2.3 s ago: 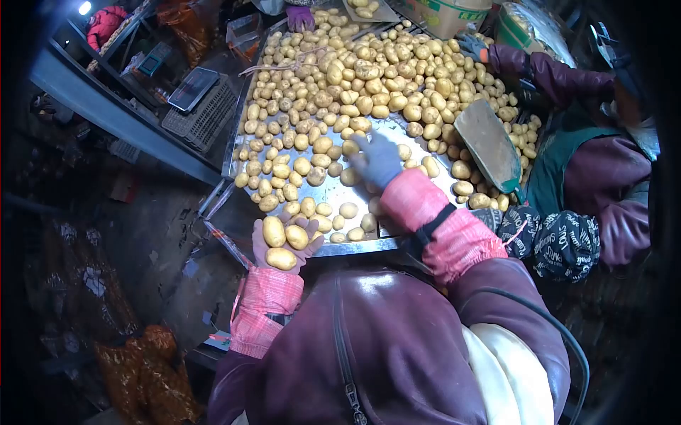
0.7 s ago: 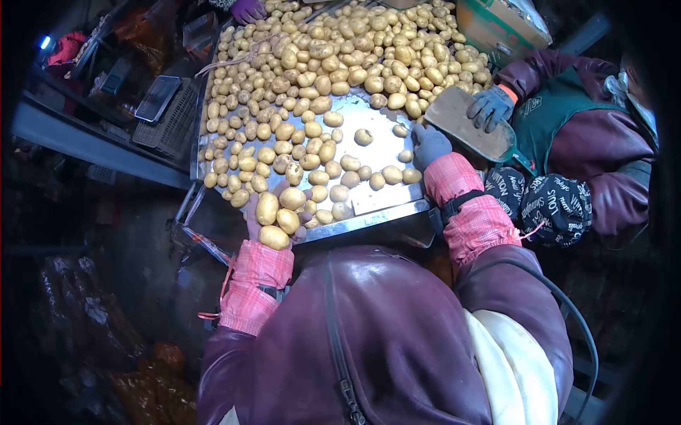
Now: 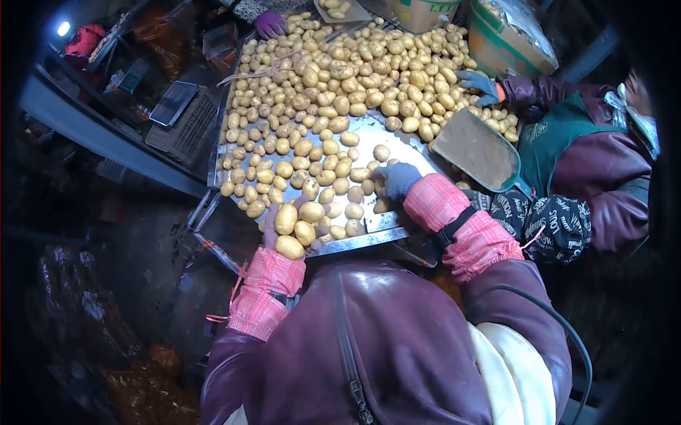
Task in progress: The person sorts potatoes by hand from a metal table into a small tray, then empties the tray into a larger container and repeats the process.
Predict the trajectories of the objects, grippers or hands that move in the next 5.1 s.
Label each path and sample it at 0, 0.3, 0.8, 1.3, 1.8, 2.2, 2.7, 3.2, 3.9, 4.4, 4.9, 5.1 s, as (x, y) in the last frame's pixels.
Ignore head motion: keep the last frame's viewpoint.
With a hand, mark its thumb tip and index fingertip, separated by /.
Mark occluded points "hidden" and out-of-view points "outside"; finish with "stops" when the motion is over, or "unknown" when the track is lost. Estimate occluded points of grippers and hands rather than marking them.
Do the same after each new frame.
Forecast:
handful of yellow potatoes: (297, 227) (293, 229) (242, 284) (236, 405) hidden hidden hidden hidden hidden hidden hidden hidden
small yellow potato: (380, 187) (376, 182) (275, 263) hidden hidden hidden hidden hidden hidden hidden hidden hidden
pair of large oblong potatoes: hidden hidden hidden hidden hidden hidden hidden hidden hidden (312, 107) (327, 93) (335, 96)
handful of yellow potatoes: hidden hidden hidden hidden hidden hidden hidden (278, 206) (299, 217) (295, 221) hidden hidden
left hand: (273, 197)/(309, 194) (269, 202)/(305, 194) (213, 282)/(231, 262) (228, 421)/(222, 401) (201, 326)/(189, 325) (347, 230)/(343, 203) (294, 213)/(286, 197) (266, 190)/(281, 184) (300, 198)/(309, 199) (298, 207)/(297, 195) (312, 224)/(311, 217) (312, 225)/(309, 219)
right hand: (383, 193)/(374, 176) (377, 196)/(369, 174) (257, 254)/(250, 249) (200, 401)/(190, 397) (264, 255)/(256, 245) (383, 190)/(376, 182) (308, 157)/(297, 145) (276, 155)/(268, 138) (285, 131)/(280, 119) (309, 113)/(305, 102) (330, 101)/(319, 83) (329, 86)/(318, 88)

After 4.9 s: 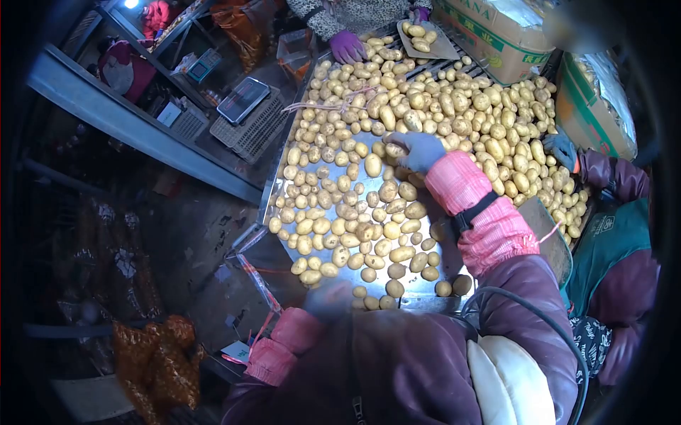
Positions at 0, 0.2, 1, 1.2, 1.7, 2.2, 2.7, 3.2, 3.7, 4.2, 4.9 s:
pair of large oblong potatoes: (397, 154) (403, 172) (525, 334) (468, 324) (493, 253) (461, 261) (459, 267) (431, 353) hidden (457, 339) (465, 347)
right hand: (398, 165)/(390, 139) (398, 160)/(386, 156) (547, 327)/(536, 299) (484, 309)/(470, 301) (511, 232)/(504, 185) (465, 248)/(470, 231) (442, 256)/(461, 219) (432, 343)/(435, 318) unknown

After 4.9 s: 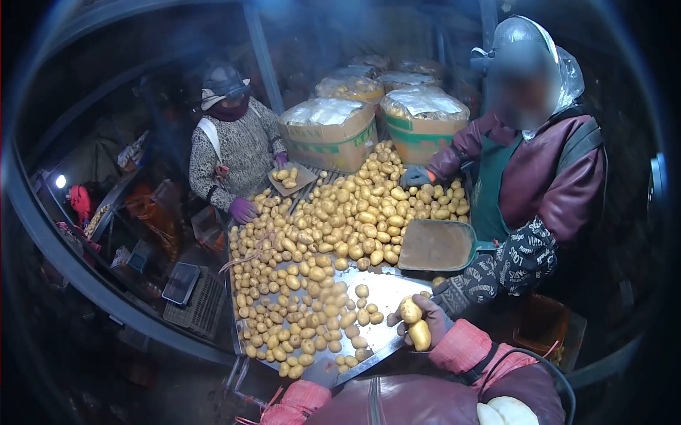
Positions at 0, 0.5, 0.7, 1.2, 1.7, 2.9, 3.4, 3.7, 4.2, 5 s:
pair of large oblong potatoes: (416, 323) (445, 359) (453, 374) (472, 358) (451, 351) hidden hidden hidden hidden hidden
handful of yellow potatoes: hidden hidden hidden hidden hidden hidden hidden hidden (312, 362) (280, 335)
left hand: (335, 367)/(332, 366) (334, 363)/(335, 366) (335, 364)/(334, 363) (335, 363)/(335, 364) (335, 365)/(330, 364) (333, 364)/(330, 365) (334, 362)/(333, 362) (327, 358)/(330, 355) (305, 348)/(317, 343) (267, 328)/(284, 321)
right hand: (418, 295)/(399, 312) (448, 341)/(434, 349) (454, 357)/(443, 367) (485, 336)/(467, 345) (456, 333)/(447, 341) (378, 346)/(377, 342) (352, 320)/(351, 309) (401, 292)/(400, 288) (335, 292)/(331, 285) (288, 297)/(279, 289)

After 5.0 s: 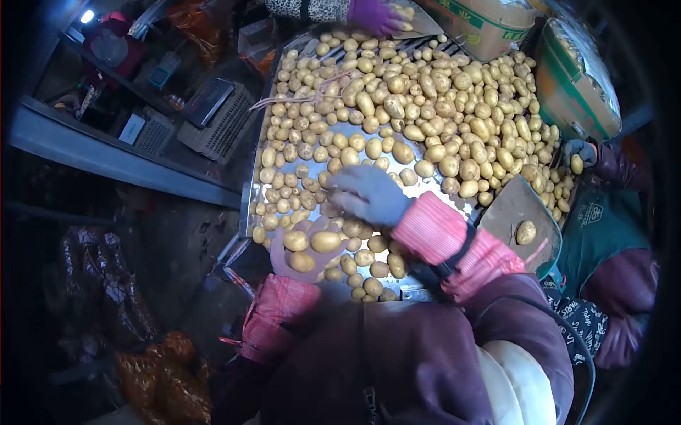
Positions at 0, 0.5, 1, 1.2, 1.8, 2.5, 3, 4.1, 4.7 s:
handful of yellow potatoes: (308, 249) (306, 257) (332, 276) (334, 296) (319, 295) (310, 332) (289, 356) hidden hidden
small yellow potato: hidden hidden hidden hidden hidden (423, 205) (353, 263) hidden hidden
left hand: (293, 234)/(319, 225) (293, 224)/(326, 221) (328, 254)/(351, 249) (341, 270)/(350, 262) (318, 280)/(332, 276) (305, 321)/(315, 304) (279, 347)/(290, 337) (245, 397)/(241, 393) (361, 329)/(363, 312)
right hand: (342, 199)/(333, 181) (334, 226)/(322, 211) (347, 228)/(338, 211) (328, 280)/(320, 264) (422, 170)/(415, 153) (424, 215)/(423, 199) (358, 276)/(350, 255) (281, 358)/(269, 341) (429, 272)/(435, 247)

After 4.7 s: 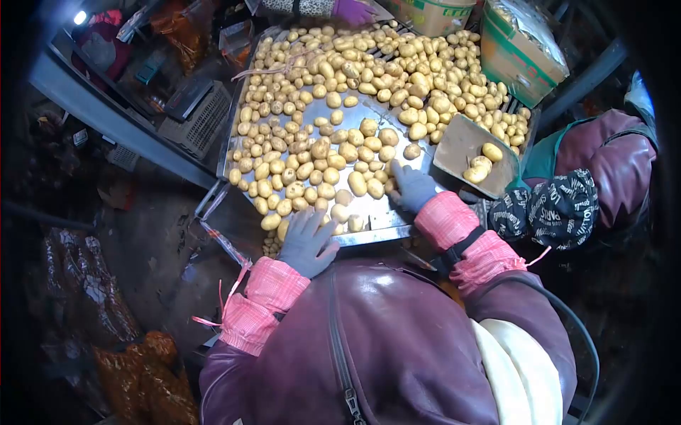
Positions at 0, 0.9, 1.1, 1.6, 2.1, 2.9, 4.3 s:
handful of yellow potatoes: hidden hidden hidden (301, 228) (279, 225) (284, 229) (274, 253)
left hand: (333, 244)/(333, 222) (329, 231)/(319, 210) (327, 229)/(320, 209) (281, 195)/(313, 197) (260, 194)/(289, 200) (255, 196)/(292, 193) (249, 224)/(283, 217)
right hand: (392, 189)/(394, 166) (357, 111)/(355, 101) (349, 112)/(343, 101) (371, 159)/(370, 147) (374, 168)/(369, 149) (345, 195)/(337, 183) (325, 220)/(311, 208)

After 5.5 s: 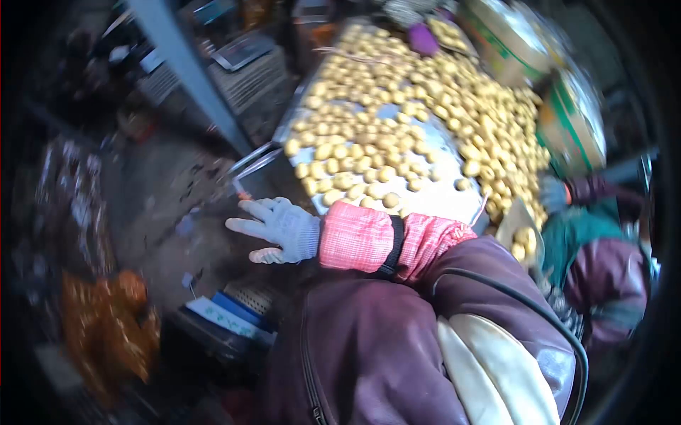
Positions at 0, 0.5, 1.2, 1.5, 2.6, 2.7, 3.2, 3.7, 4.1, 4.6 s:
pair of yellow potatoes: hidden hidden hidden hidden hidden hidden hidden (398, 179) (340, 200) (321, 201)
left hand: (199, 347)/(194, 350) (352, 195)/(354, 158) (357, 208)/(352, 184) (328, 195)/(323, 182) (370, 115)/(374, 116) (403, 95)/(405, 97) (474, 182)/(486, 153) (479, 251)/(501, 181) (337, 178)/(354, 179) (317, 180)/(331, 182)
right hand: (254, 259)/(230, 222) (379, 225)/(377, 189) (405, 161)/(399, 141) (398, 156)/(401, 143) (404, 97)/(402, 85) (424, 90)/(421, 77) (410, 123)/(406, 109) (391, 182)/(388, 173) (384, 164)/(379, 145) (403, 161)/(408, 143)

